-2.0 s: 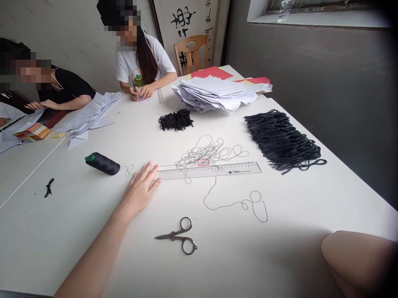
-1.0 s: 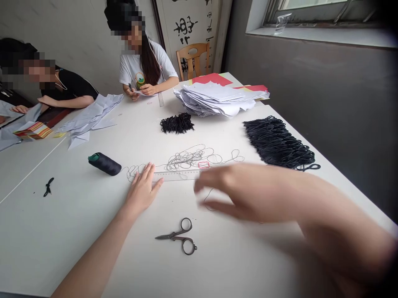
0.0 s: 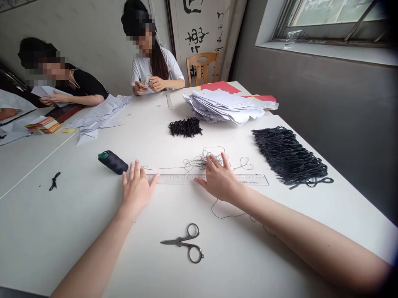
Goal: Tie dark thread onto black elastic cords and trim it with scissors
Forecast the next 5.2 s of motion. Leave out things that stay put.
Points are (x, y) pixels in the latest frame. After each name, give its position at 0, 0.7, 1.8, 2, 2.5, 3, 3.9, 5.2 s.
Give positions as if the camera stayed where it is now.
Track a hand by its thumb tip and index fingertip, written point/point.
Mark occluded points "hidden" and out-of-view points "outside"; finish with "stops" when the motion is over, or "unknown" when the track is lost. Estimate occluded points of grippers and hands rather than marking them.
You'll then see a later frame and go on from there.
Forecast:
loose dark thread: (198, 163) (195, 164) (185, 165) (185, 168) (188, 168) (191, 168) (185, 170) (192, 170)
clear plastic ruler: (204, 179) (204, 179) (204, 179) (204, 179) (204, 179) (228, 182) (224, 184) (224, 184)
left hand: (157, 175)/(144, 167) (154, 172)/(154, 171) (103, 161)/(107, 160) (99, 162)/(105, 156) (178, 189)/(179, 180) (167, 189)/(166, 182) (152, 172)/(153, 172) (182, 191)/(182, 181)
right hand: (195, 179)/(204, 163) (189, 181)/(188, 182) (191, 163)/(189, 171) (190, 165)/(190, 173) (186, 174)/(188, 181) (190, 171)/(191, 178) (187, 173)/(188, 180) (183, 189)/(181, 192)

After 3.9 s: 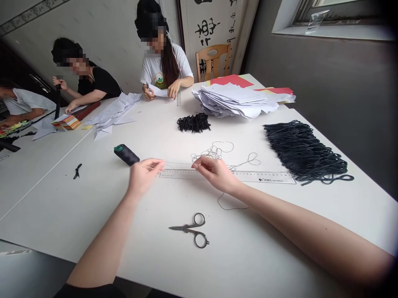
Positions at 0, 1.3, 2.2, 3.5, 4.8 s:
loose dark thread: (193, 163) (199, 163) (189, 170) (189, 176) (189, 174)
left hand: (162, 164)/(163, 164) (190, 182)/(190, 173) (168, 166)/(167, 167) (187, 180)/(187, 179) (186, 173)/(185, 177)
right hand: (195, 165)/(195, 172) (191, 180)/(189, 183) (196, 173)/(195, 176) (195, 177)/(193, 180) (195, 179)/(194, 177)

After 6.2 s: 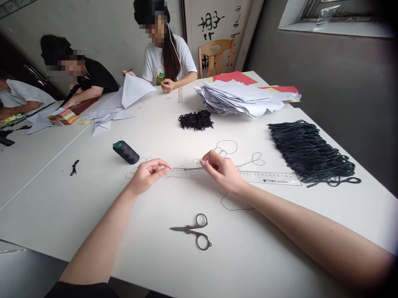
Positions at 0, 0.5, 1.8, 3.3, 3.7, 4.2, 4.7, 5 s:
loose dark thread: (192, 168) (195, 158) (191, 173) (189, 171) (190, 173) stops
left hand: (170, 169)/(170, 170) (129, 150)/(129, 151) (189, 173)/(188, 179) (187, 172)/(186, 175) (189, 175)/(187, 177) stops
right hand: (202, 162)/(205, 167) (208, 156)/(209, 160) (194, 176)/(191, 173) (196, 175)/(194, 179) (196, 175)/(192, 178) (195, 174)/(192, 175) (198, 171)/(191, 170) (196, 174)/(193, 175)

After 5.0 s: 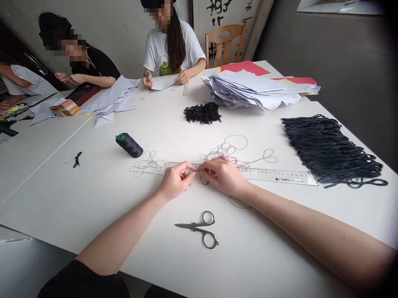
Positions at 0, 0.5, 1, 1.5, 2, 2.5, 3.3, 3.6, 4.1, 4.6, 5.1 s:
loose dark thread: (199, 171) (199, 168) (199, 168) (199, 171) (199, 170) (198, 169) (198, 166) (193, 164) (194, 165) (196, 166) (199, 171)
left hand: (195, 174)/(194, 174) (196, 173)/(195, 173) (196, 172)/(194, 175) (196, 172)/(194, 175) (196, 171)/(197, 173) (195, 169)/(194, 173) (193, 165)/(191, 170) (180, 158)/(180, 163) (183, 161)/(183, 166) (193, 168)/(192, 171) (194, 173)/(197, 173)

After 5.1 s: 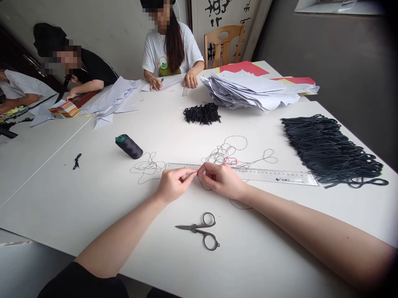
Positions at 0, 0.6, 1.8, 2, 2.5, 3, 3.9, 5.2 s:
loose dark thread: (199, 172) (198, 173) (201, 167) (205, 162) (209, 158) (211, 166) (206, 171) (202, 175)
left hand: (194, 174)/(197, 174) (193, 175)/(194, 178) (193, 171)/(191, 176) (193, 169)/(190, 175) (169, 152)/(169, 157) (178, 166)/(181, 149) (197, 171)/(199, 177) (199, 175)/(194, 177)
right hand: (202, 176)/(201, 179) (203, 176)/(201, 178) (210, 166)/(211, 169) (214, 156)/(216, 160) (220, 150)/(222, 155) (214, 156)/(216, 161) (212, 161)/(209, 161) (208, 176)/(207, 178)

